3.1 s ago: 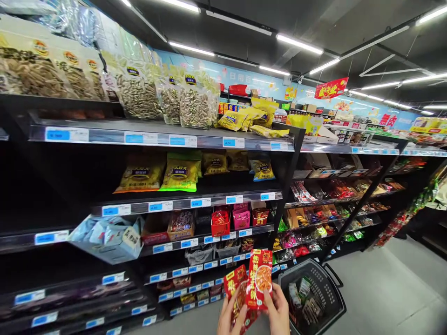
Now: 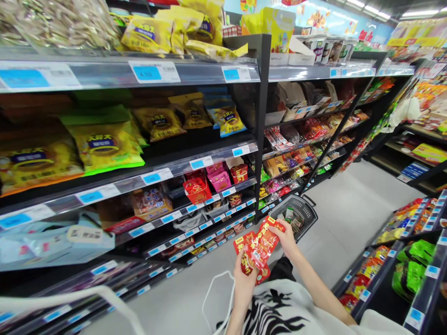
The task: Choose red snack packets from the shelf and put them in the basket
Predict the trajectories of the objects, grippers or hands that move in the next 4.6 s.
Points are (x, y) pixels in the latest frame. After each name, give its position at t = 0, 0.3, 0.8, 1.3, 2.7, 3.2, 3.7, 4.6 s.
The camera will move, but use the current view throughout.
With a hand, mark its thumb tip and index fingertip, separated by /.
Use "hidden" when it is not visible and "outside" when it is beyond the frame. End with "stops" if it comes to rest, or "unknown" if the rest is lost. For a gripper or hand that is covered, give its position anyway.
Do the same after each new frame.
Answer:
red snack packet: (266, 242) (251, 254) (246, 245) (245, 248) (233, 286) (239, 285) (239, 278) (250, 244)
red snack packet: (249, 255) (251, 274) (252, 272) (251, 271) hidden hidden hidden hidden
left hand: (256, 261)/(245, 247) (247, 266)/(242, 253) (247, 260)/(248, 264) (246, 258)/(250, 260) (228, 279)/(240, 278) (233, 279)/(243, 277) (238, 277)/(240, 267) (247, 265)/(246, 256)
right hand: (269, 227)/(274, 230) (258, 238)/(256, 231) (252, 235)/(261, 242) (252, 243)/(251, 244) (235, 162)/(232, 163) (232, 165)/(231, 162) unknown

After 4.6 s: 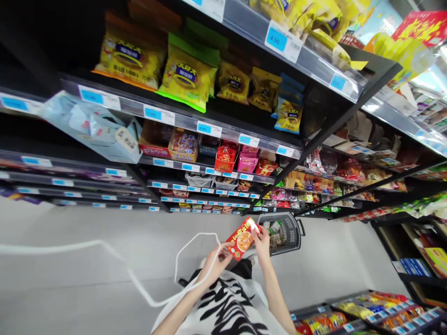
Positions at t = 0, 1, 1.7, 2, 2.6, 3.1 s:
red snack packet: (242, 238) (240, 238) (233, 244) (234, 244) (236, 242) (238, 241)
left hand: (230, 255)/(233, 245) (226, 251)/(228, 244) (227, 251)/(229, 247) (225, 246)/(226, 249) (227, 248)/(228, 247) (229, 257)/(222, 232)
right hand: (252, 230)/(255, 227) (250, 229)/(251, 229) (247, 236)/(243, 237) (244, 239)/(244, 237) (246, 235)/(246, 234) (250, 234)/(250, 233)

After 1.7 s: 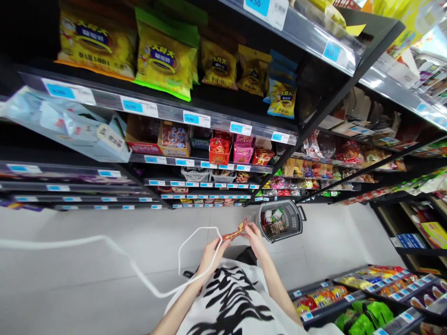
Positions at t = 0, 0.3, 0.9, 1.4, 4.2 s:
left hand: (229, 240)/(232, 237) (227, 236)/(228, 239) (229, 237)/(231, 236) (231, 245)/(223, 223) (239, 227)/(242, 224)

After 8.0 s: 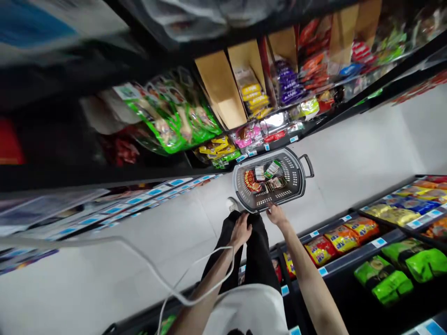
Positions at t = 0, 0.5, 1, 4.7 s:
left hand: (249, 224)/(249, 213) (241, 204)/(234, 200) (239, 191)/(232, 190) unknown
right hand: (267, 210)/(266, 204) (257, 194)/(255, 190) (249, 185)/(248, 185) unknown

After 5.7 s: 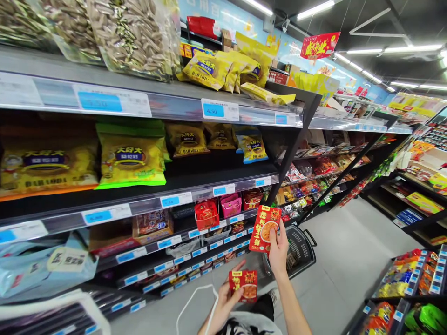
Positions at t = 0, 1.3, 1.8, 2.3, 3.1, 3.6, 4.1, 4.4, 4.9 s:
red snack packet: (265, 230) (296, 242) (299, 245) stops
red snack packet: (243, 286) (248, 293) (250, 295) (250, 296) (250, 297) stops
left hand: (242, 287)/(250, 279) (248, 296)/(253, 290) (250, 296)/(255, 293) unknown
right hand: (273, 229)/(280, 219) (283, 242)/(286, 237) (286, 242)/(286, 243) (285, 243)/(288, 239) (286, 245)/(291, 239) (287, 246)/(292, 244) (289, 247)/(294, 246) (283, 249)/(288, 240) (280, 249)/(287, 242)

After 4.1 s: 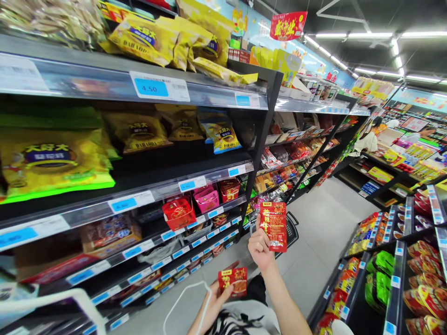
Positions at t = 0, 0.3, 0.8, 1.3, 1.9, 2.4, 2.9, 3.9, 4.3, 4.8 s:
red snack packet: (273, 226) (273, 227) (272, 227) (266, 231) (266, 229) (264, 228) (265, 228) (266, 229) (264, 229) (237, 234)
right hand: (264, 228)/(268, 226) (259, 231)/(264, 222) (256, 231)/(263, 223) (254, 234)/(257, 230) (251, 234)/(257, 232) (250, 232)/(255, 230) (251, 231)/(256, 229) (252, 233)/(256, 228) (250, 233)/(254, 228) (245, 226)/(245, 227)

